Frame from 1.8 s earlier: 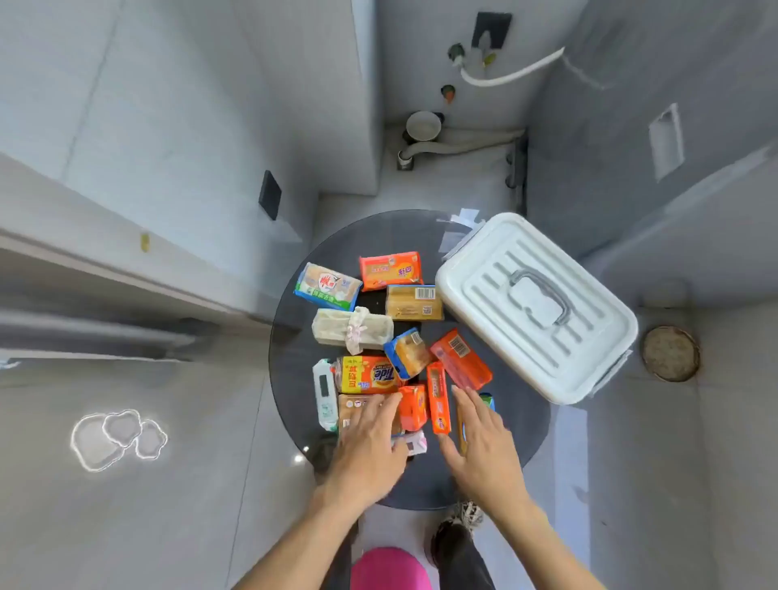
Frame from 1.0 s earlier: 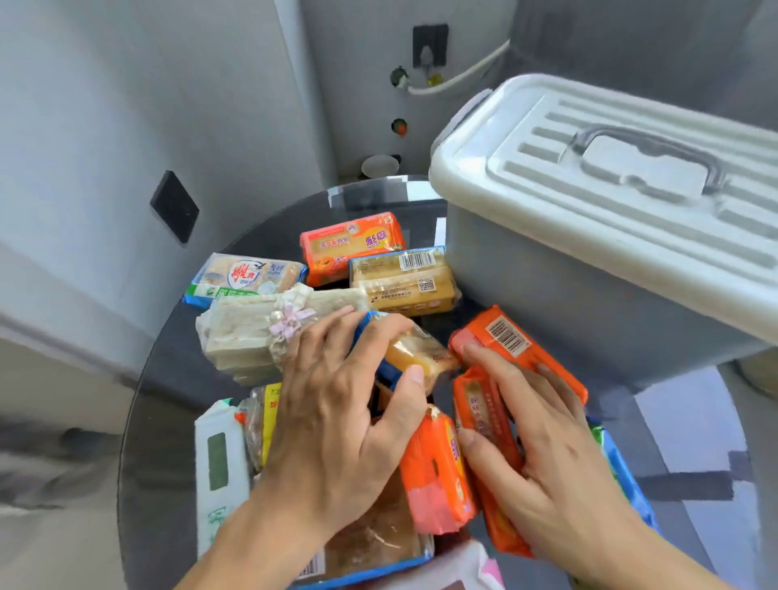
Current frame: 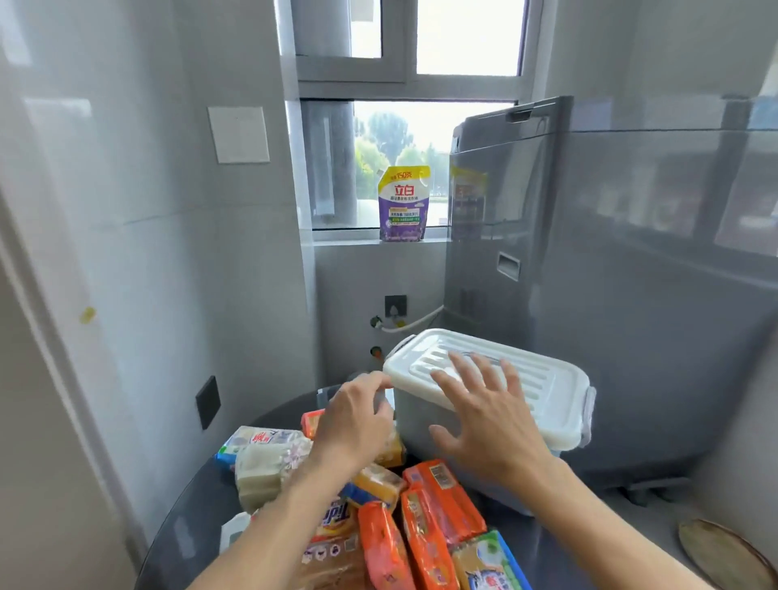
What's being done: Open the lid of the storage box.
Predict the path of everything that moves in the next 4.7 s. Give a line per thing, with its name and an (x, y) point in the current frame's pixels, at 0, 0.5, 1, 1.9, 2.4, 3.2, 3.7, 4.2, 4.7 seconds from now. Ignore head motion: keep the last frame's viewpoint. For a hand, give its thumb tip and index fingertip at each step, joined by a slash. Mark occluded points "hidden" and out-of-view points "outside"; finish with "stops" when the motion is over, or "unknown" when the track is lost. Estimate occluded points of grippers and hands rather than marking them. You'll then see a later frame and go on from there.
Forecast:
white storage box lid: (492, 380) (492, 380) (492, 380) (492, 380) (492, 380) (476, 381) (485, 359) (539, 348) (612, 370)
light blue storage box: (450, 444) (450, 444) (450, 444) (450, 444) (450, 444) (450, 444) (450, 444) (481, 424) (402, 292)
left hand: (381, 400)/(395, 387) (399, 355)/(391, 372) (393, 342)/(393, 333) (473, 388)/(476, 370) (450, 391)/(415, 366) (491, 401)/(483, 392) (469, 393)/(457, 348) (476, 446)/(476, 423) (389, 374)/(413, 355)
right hand: (438, 429)/(437, 376) (470, 438)/(458, 407) (460, 427)/(454, 399) (609, 425)/(604, 437) (510, 417)/(514, 390) (490, 435)/(504, 400) (496, 406)/(515, 380) (560, 389)/(568, 374) (605, 394)/(606, 402)

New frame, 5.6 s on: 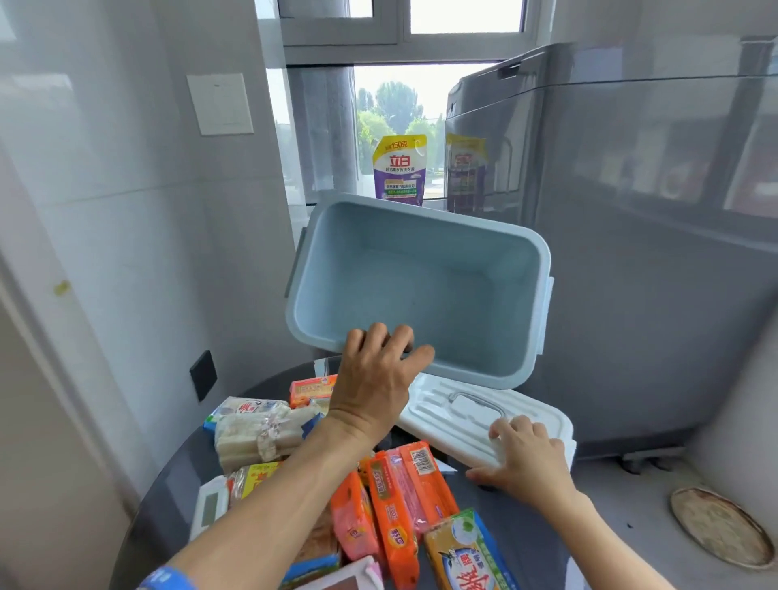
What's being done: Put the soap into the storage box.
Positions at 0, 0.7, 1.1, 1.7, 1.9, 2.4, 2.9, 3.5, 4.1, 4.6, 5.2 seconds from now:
white storage box lid: (480, 420) (465, 466) stops
light blue storage box: (419, 292) (492, 337) (492, 378) (488, 390) (477, 393) (474, 387) stops
orange wrapped soap bar: (391, 517) (391, 517) (391, 517) (391, 517) (391, 517) (391, 517) (408, 558) (422, 504) (416, 306) (420, 364) hidden
yellow soap bar with green and blue label: (468, 553) (468, 553) (468, 553) (468, 553) (468, 553) (468, 553) outside (499, 507) (490, 316) (440, 369) (428, 372)
left hand: (375, 363)/(411, 359) (453, 387)/(483, 386) (455, 360)/(443, 362) (443, 380)/(431, 384) (436, 385)/(421, 389) (417, 408)/(411, 400) (407, 586)/(410, 530) (406, 496)/(402, 485) (433, 292)/(421, 303) (417, 347)/(418, 347) (401, 363)/(410, 370)
right hand: (466, 468)/(490, 434) (527, 407)/(525, 369) (543, 391)/(542, 396) (531, 413)/(543, 416) (524, 414)/(542, 420) (489, 406)/(494, 408) outside/(477, 564) (490, 493)/(495, 509) (484, 299)/(477, 318) (444, 367)/(442, 374) (448, 383)/(436, 388)

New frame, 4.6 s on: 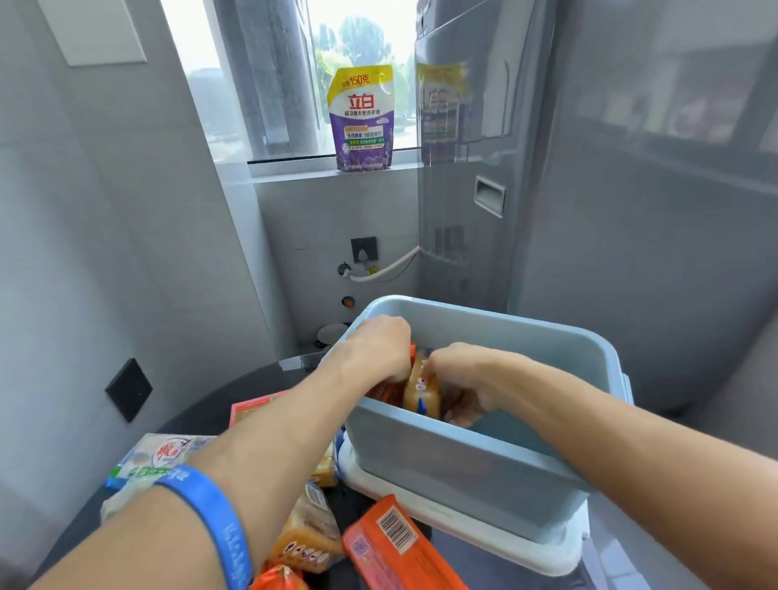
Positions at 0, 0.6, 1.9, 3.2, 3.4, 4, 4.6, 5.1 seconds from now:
orange wrapped soap bar: (395, 383) hidden (377, 379) stops
orange and pink wrapped soap bar: (280, 579) (280, 579) outside (435, 367) (437, 369) (430, 387) hidden hidden
orange soap bar with barcode: (399, 547) (399, 547) (395, 566) (463, 379) (459, 382) (451, 390) hidden hidden
yellow soap bar with blue ends: (309, 530) (309, 530) (309, 530) (309, 530) (309, 530) (309, 530) (309, 530) (267, 536)
left hand: (390, 357)/(391, 358) (369, 382)/(383, 387) outside/(296, 537) (448, 336)/(451, 341) (450, 344)/(449, 347) (408, 380)/(432, 381) (265, 449)/(273, 421) outside
right hand: (427, 386)/(424, 398) (433, 406)/(417, 410) outside/(397, 538) (464, 371)/(458, 382) (468, 385)/(457, 392) (476, 395)/(468, 401) (388, 407)/(354, 383) (278, 571)/(256, 475)

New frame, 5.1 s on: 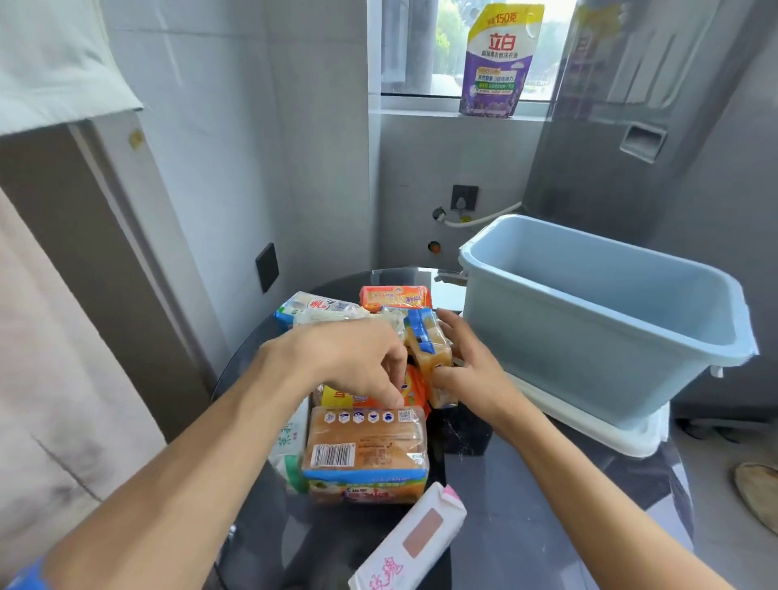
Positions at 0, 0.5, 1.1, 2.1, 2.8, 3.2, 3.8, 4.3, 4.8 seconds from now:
yellow soap bar with blue ends: (429, 353) (450, 360) (483, 345) (684, 225) (623, 316) (635, 324) (637, 342) (615, 342) (594, 343)
yellow soap bar with barcode: (394, 321) (394, 321) (438, 325) (699, 159) (615, 284) (620, 292) (621, 314) (596, 321) (565, 328)
left hand: (407, 394)/(400, 385) (393, 343)/(405, 307) (421, 341)/(426, 315) (651, 169)/(641, 200) (603, 280)/(591, 301) (610, 282)/(587, 309) (586, 319)/(572, 333) (562, 327)/(577, 318) (554, 293)/(536, 301)
right hand: (430, 381)/(417, 316) (447, 384)/(449, 344) (484, 368)/(474, 324) (705, 187)/(710, 167) (634, 292)/(635, 284) (640, 291)/(634, 294) (598, 299)/(621, 300) (615, 335)/(628, 335) (616, 348)/(613, 346)

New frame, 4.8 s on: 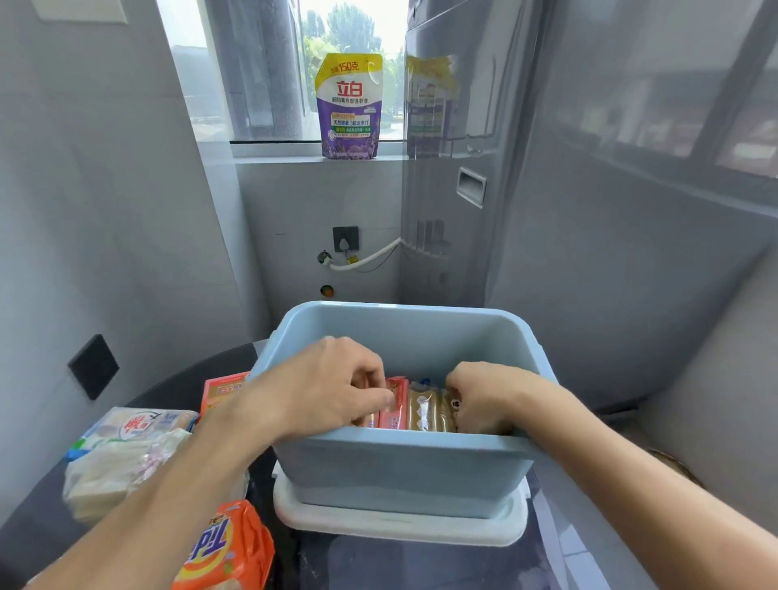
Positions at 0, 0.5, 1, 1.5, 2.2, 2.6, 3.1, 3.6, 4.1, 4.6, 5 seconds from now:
orange soap bar with purple lettering: (224, 391) (224, 391) (224, 391) (214, 398) (136, 310) (471, 321) (487, 423) (482, 415) (476, 407) stops
left hand: (387, 381)/(369, 393) (178, 370)/(185, 347) (92, 434)/(114, 403) (124, 461)/(130, 407) (80, 421)/(109, 377) (376, 423)/(356, 414) (369, 500)/(335, 480) (348, 477)/(344, 444) (111, 458)/(101, 399) (112, 469)/(133, 425) (97, 457)/(86, 441)
right hand: (471, 416)/(469, 412) (419, 343)/(404, 324) (155, 431)/(149, 398) (233, 404)/(232, 380) (130, 288)/(142, 303) (449, 297)/(458, 306) (469, 380)/(475, 378) (391, 357)/(382, 359) (203, 539)/(201, 518) (199, 526)/(187, 521) (203, 531)/(190, 523)

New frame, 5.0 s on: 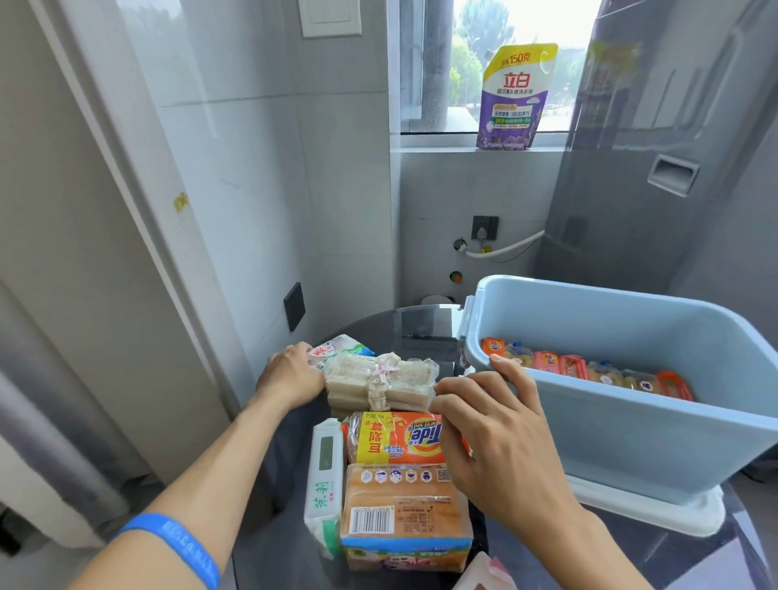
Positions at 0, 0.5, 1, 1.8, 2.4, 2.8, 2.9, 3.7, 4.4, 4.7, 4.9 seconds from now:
soap bar in blue, green and white wrapper: (337, 352) (497, 287) (533, 341) (495, 329) stops
large brown soap pack: (405, 515) (405, 515) (405, 515) (405, 515) (394, 509) (405, 495) (431, 447) (543, 317) (537, 339) stops
left hand: (326, 365)/(315, 353) (489, 272)/(490, 300) (527, 342)/(518, 324) (508, 338)/(506, 319) (390, 396)/(390, 374) (392, 359)/(397, 345) (383, 335)/(389, 323) (518, 356)/(509, 368) (517, 347)/(519, 338) (514, 346)/(518, 345) (500, 360)/(499, 325)
right hand: (445, 419)/(436, 411) (507, 297)/(534, 249) (531, 340)/(529, 306) (547, 330)/(525, 309) (398, 564)/(403, 460) (401, 557)/(435, 470) (418, 522)/(470, 440) (536, 307)/(585, 295) (508, 340)/(549, 336) (524, 328)/(565, 332) (549, 315)/(563, 302)

